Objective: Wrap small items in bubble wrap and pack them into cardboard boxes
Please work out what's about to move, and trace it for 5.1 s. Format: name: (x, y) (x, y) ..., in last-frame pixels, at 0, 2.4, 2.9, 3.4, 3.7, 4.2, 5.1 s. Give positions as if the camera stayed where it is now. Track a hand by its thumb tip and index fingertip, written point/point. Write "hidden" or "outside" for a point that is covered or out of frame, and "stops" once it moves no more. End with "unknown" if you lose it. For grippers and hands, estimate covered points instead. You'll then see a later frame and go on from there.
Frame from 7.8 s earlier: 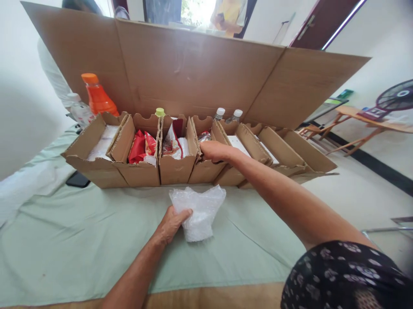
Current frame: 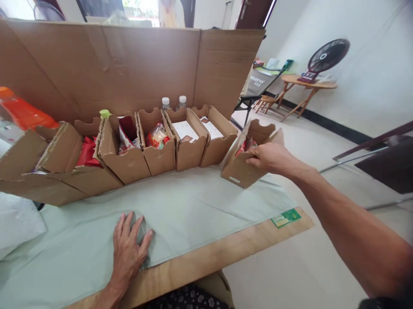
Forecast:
cardboard box with red and pink snack packets: hidden (170, 167) (164, 170) (157, 175) stops
short bubble wrap strip: hidden hidden hidden (49, 226) (94, 235) (146, 252) (173, 243)
left hand: (148, 231)/(144, 219) (142, 207)/(143, 201) (38, 239)/(27, 231) (81, 245)/(68, 231) (122, 280)/(118, 248) outside/(131, 289) (138, 241)/(134, 223)

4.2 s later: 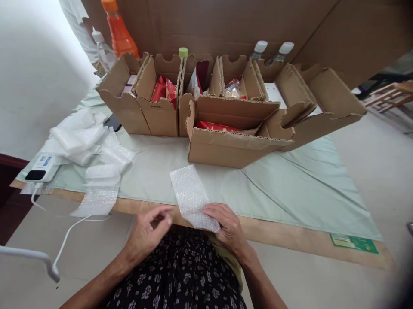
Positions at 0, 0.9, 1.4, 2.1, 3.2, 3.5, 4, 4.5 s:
short bubble wrap strip: (194, 197) (218, 203) (212, 199) (215, 192) (217, 195) (201, 209) (207, 197) (205, 199)
left hand: (175, 223)/(180, 215) (191, 186)/(186, 172) (185, 183)/(183, 174) (206, 199)/(206, 180) (192, 210)/(192, 185) (194, 230)/(187, 199) (186, 214)/(190, 207) (187, 206)/(190, 202)
right hand: (206, 216)/(199, 211) (276, 188)/(275, 179) (244, 192)/(244, 192) (226, 199)/(229, 182) (241, 182)/(235, 178) (214, 181)/(206, 170) (205, 219)/(199, 217) (215, 223)/(215, 213)

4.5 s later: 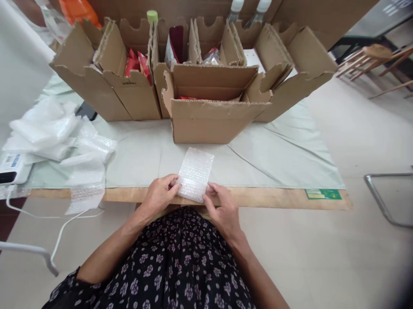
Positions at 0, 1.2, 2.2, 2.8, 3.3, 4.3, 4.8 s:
cardboard box with red and pink snack packets: (212, 106) (212, 106) (212, 106) (212, 106) (219, 111) (216, 106) (215, 99)
short bubble wrap strip: (195, 175) (190, 176) (187, 185) (244, 176) (220, 156) (191, 133) (192, 135)
left hand: (179, 184)/(181, 180) (184, 187)/(188, 180) (185, 179)/(178, 158) (200, 152)/(205, 116) (188, 131)/(194, 126) (191, 127)/(192, 126) (182, 130)/(151, 93)
right hand: (207, 194)/(206, 185) (202, 187)/(197, 183) (196, 187)/(196, 175) (262, 158)/(262, 151) unknown

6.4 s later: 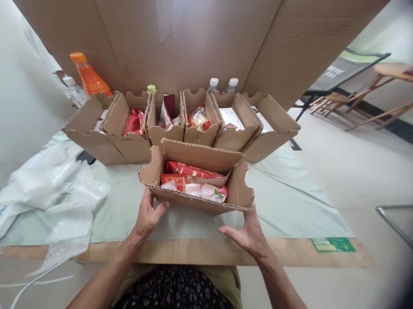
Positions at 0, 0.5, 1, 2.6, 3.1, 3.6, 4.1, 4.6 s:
cardboard box with red and pink snack packets: (196, 180) (219, 191) (370, 205) (286, 136) stops
cardboard box with white carton: (271, 125) (271, 125) (271, 125) (310, 199) (337, 254) (203, 166) (203, 164) (195, 168)
left hand: (169, 200)/(162, 185) (182, 202)/(176, 190) (210, 210)/(214, 190) (208, 210)/(216, 198) (250, 240)/(248, 198) (176, 187)/(170, 168) (174, 193)/(165, 170) (129, 218)/(130, 201)
right hand: (217, 223)/(239, 185) (237, 217)/(266, 174) (363, 222)/outside (326, 236)/(321, 228) (364, 302)/(386, 270) (224, 188)/(229, 173) (215, 197)/(220, 198) (203, 205)/(210, 214)

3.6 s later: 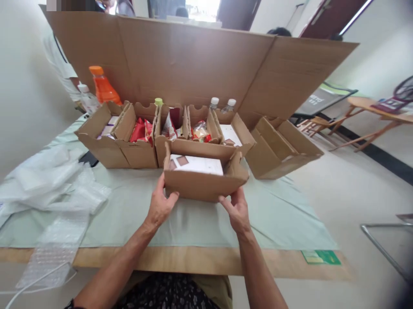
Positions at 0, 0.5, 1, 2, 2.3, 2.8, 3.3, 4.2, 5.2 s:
cardboard box with white carton: (203, 173) (202, 172) (195, 175) stops
long bubble wrap strip: (55, 249) (55, 249) (55, 249) (150, 222) (154, 222) (157, 226) (191, 229) (191, 229) (201, 229)
left hand: (176, 193)/(171, 174) (173, 199)/(165, 176) (128, 222)/(130, 205) (175, 264)/(185, 255) (129, 229)/(130, 216) (122, 229)/(128, 212) (148, 213)/(145, 194) (166, 210)/(161, 189) (154, 226)/(153, 211)
right hand: (220, 195)/(226, 182) (211, 204)/(216, 206) (200, 212)/(206, 221) (188, 226)/(191, 212) (173, 237)/(171, 228) (189, 233)/(186, 233) (235, 225)/(247, 209) (210, 212)/(206, 197) (252, 237)/(253, 229)

